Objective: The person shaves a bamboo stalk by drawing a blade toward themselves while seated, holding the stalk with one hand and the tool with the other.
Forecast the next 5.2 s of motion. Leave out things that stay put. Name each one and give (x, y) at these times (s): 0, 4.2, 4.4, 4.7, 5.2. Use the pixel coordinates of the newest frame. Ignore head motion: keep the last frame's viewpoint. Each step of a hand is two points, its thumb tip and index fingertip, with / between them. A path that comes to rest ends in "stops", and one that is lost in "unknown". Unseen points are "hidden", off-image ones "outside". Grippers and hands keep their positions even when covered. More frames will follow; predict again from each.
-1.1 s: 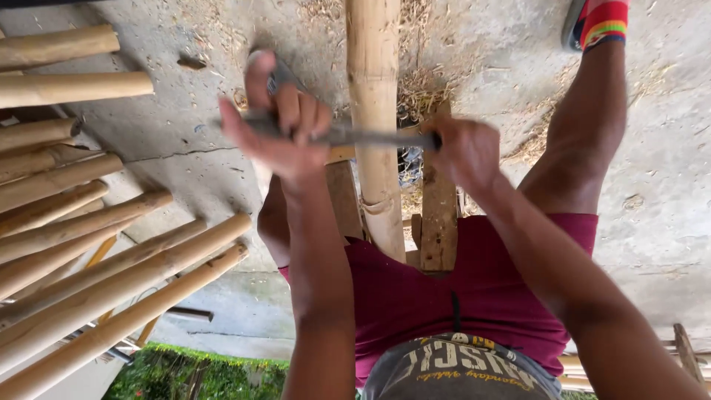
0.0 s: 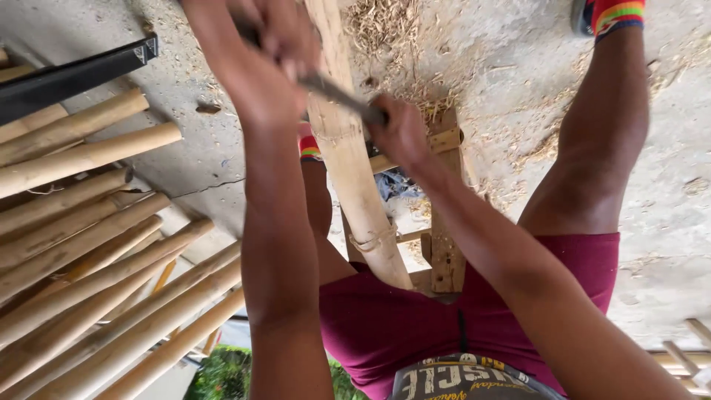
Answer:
long knife with black handle: (328, 89) hidden outside (437, 85) (443, 137)
thick bamboo stalk: (342, 144) (342, 144) (342, 144) (362, 112) (350, 123)

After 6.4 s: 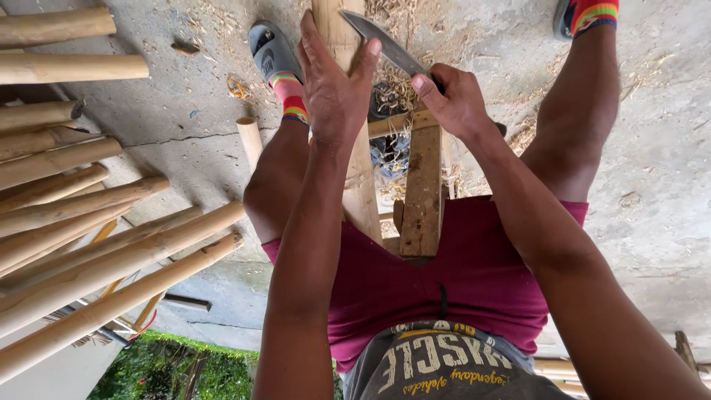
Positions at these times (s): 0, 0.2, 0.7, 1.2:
long knife with black handle: (409, 64) (408, 32) outside outside
thick bamboo stalk: (350, 100) (344, 107) (334, 107) (341, 102)
left hand: (381, 43)/(303, 11) (378, 8)/outside outside outside
right hand: (415, 81)/(433, 101) (416, 52)/(433, 73) outside/(440, 28) (390, 31)/(394, 67)

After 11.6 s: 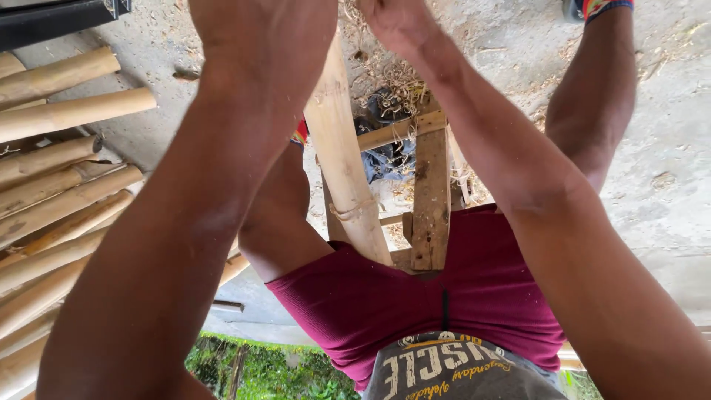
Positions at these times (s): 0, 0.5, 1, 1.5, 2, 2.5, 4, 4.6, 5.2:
long knife with black handle: hidden outside outside (332, 94) (355, 203) (334, 173) (316, 125) (314, 118) (303, 72)

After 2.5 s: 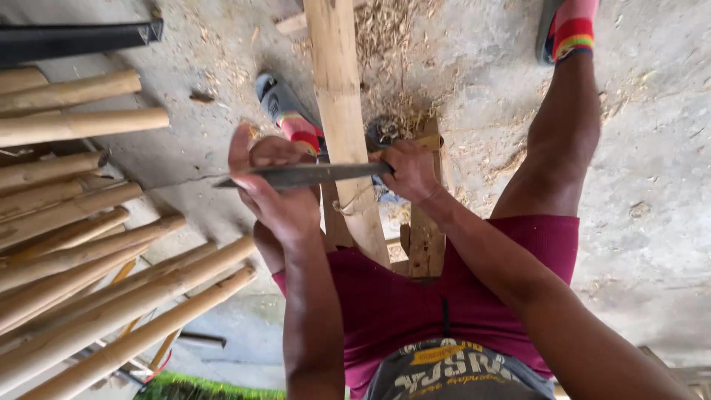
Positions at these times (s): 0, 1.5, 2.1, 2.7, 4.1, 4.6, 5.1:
long knife with black handle: (339, 171) (326, 128) (325, 122) (319, 84) (343, 138) (350, 105) (360, 16)
left hand: (234, 185)/(243, 149) (205, 105)/(250, 125) (216, 97)/(257, 124) (192, 71)/(235, 97) (219, 116)/(254, 128) (208, 72)/(244, 87) unknown
right hand: (380, 160)/(378, 160) (365, 120)/(366, 114) (367, 112)/(367, 108) (367, 81)/(365, 80) (402, 114)/(421, 125) (408, 85)/(424, 90) (414, 18)/(429, 21)

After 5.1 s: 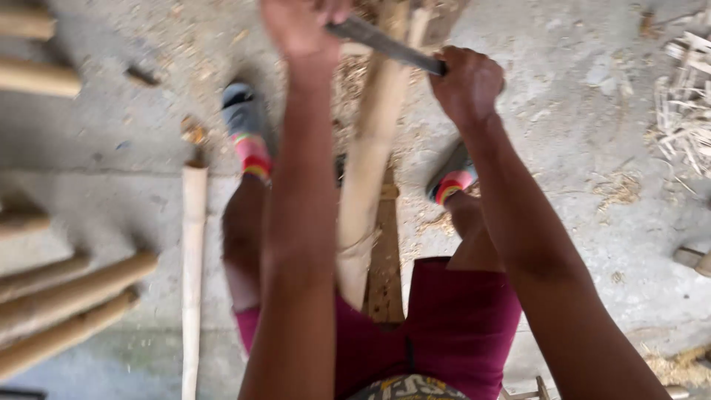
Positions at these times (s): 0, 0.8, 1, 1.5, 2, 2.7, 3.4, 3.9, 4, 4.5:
long knife with black handle: (391, 49) (366, 81) (405, 30) (446, 130) (400, 163) (388, 201) (396, 210) (397, 204) (396, 203) (393, 211)
thick bamboo stalk: (378, 117) (386, 47) (390, 61) (389, 148) (406, 206) stops
right hand: (434, 64)/(445, 69) (418, 59)/(423, 71) (438, 57)/(448, 66) (451, 155)/(463, 160) (423, 183)/(428, 180) (404, 212)/(419, 207) (405, 230)/(435, 224) (408, 219)/(435, 210) (409, 222)/(434, 214) (403, 229)/(430, 223)

